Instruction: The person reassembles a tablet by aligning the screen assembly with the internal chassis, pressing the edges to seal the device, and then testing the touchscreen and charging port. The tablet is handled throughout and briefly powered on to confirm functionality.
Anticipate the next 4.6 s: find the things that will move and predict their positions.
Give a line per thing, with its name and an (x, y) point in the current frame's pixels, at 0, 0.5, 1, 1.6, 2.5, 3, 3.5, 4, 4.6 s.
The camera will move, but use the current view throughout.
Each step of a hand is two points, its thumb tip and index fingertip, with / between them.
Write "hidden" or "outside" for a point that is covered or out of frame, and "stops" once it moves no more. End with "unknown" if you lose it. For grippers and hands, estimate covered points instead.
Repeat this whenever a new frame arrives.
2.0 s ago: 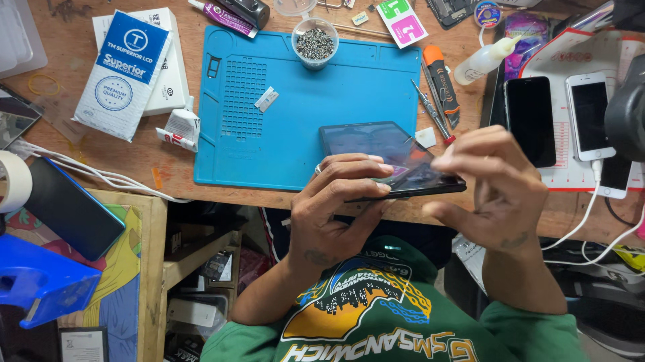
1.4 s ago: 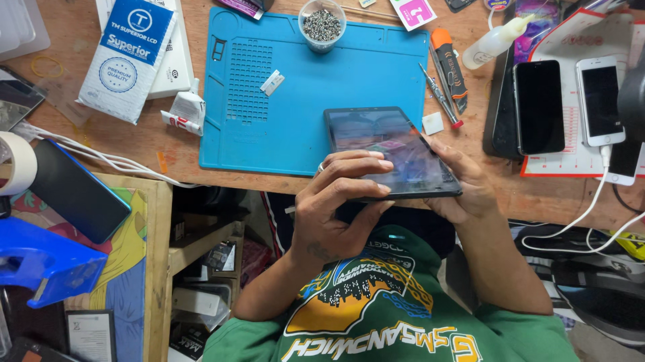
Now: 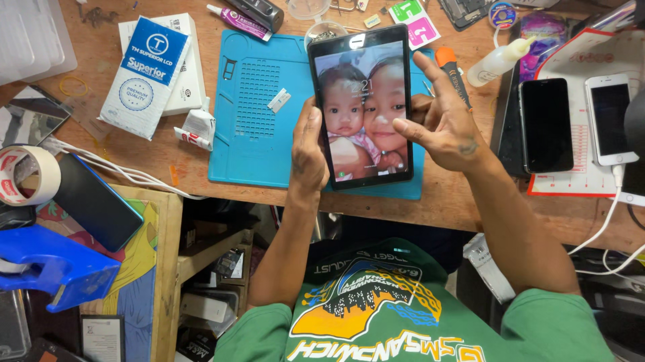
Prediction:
right hand: (395, 129)/(417, 58) (369, 188)/(363, 163) (380, 143)/(378, 100) (368, 151)/(357, 139) (378, 155)/(368, 145) (371, 151)/(360, 135) (382, 160)/(368, 151) (391, 137)/(380, 125) (413, 100)/(402, 92)

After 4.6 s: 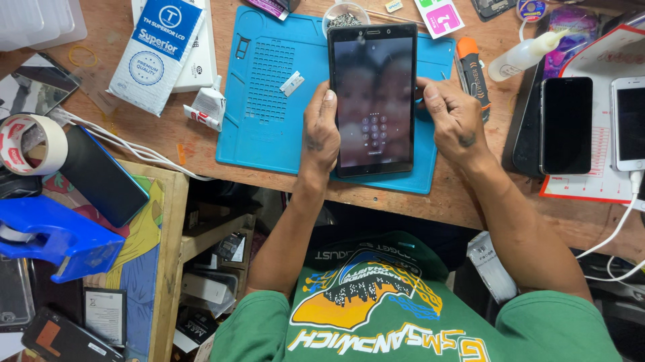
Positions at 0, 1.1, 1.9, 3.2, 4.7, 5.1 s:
black tablet: (373, 101) (386, 122) (410, 122) (406, 118) (395, 108) (395, 105)
small black SIM tray: (242, 48) (242, 48) (242, 48) (350, 87) hidden hidden
left hand: (327, 91)/(340, 79) (352, 104)/(344, 83) (361, 123)/(367, 91) (335, 82)/(331, 85) (345, 91)/(342, 78) (336, 105)/(338, 70)
right hand: (429, 87)/(418, 79) (429, 107)/(427, 122) (439, 91)/(418, 91) (442, 87)/(414, 79) (415, 106)/(420, 68) (422, 102)/(425, 61)

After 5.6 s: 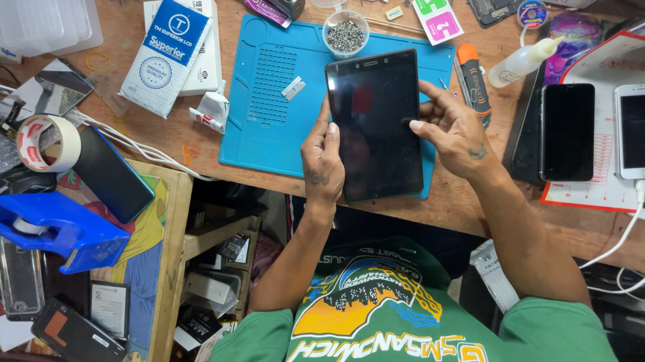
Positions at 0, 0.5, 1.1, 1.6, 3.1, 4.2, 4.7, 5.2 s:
black tablet: (377, 126) (389, 133) (385, 131) (380, 120) (376, 107) (364, 105) (365, 112) (380, 132)
left hand: (333, 125)/(330, 95) (351, 119)/(354, 95) (343, 114)/(347, 94) (329, 114)/(334, 88) (326, 128)/(354, 116) (312, 117)/(344, 116) (313, 121)/(341, 114) (330, 126)/(350, 117)
right hand: (414, 124)/(418, 84) (422, 123)/(437, 87) (421, 119)/(432, 81) (430, 122)/(433, 82) (442, 110)/(430, 73) (421, 123)/(427, 95) (419, 126)/(427, 98) (461, 105)/(460, 89)

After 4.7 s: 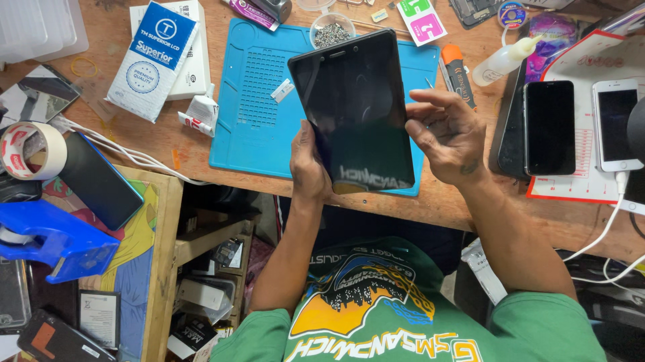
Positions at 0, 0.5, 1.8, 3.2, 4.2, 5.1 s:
black tablet: (356, 113) (371, 132) (375, 120) (398, 100) (431, 99) (416, 97)
white charging cable: hidden hidden hidden (501, 177) (560, 189) (518, 190)
left hand: (304, 123)/(332, 115) (321, 127)/(341, 117) (327, 125)/(339, 114) (339, 118)/(365, 99) (369, 110)/(395, 91) (358, 126)/(388, 127)
right hand: (409, 125)/(416, 97) (449, 103)/(448, 87) (503, 228)/(507, 222) (474, 193)/(482, 177) (484, 184)/(512, 182) (470, 190)/(489, 186)

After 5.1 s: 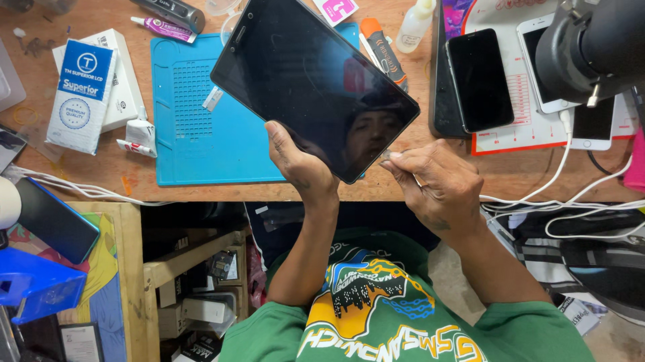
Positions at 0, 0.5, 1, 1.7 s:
black tablet: (315, 84) (319, 86) (330, 96) (348, 126)
white charging cable: (391, 157) (390, 157) (392, 210) (392, 210)
left hand: (265, 125)/(299, 119) (272, 122)/(305, 134) (285, 132)/(299, 121) (300, 140)/(323, 127)
right hand: (386, 164)/(396, 156) (387, 161)/(398, 157) (413, 156)/(430, 118) (403, 114)/(406, 88)

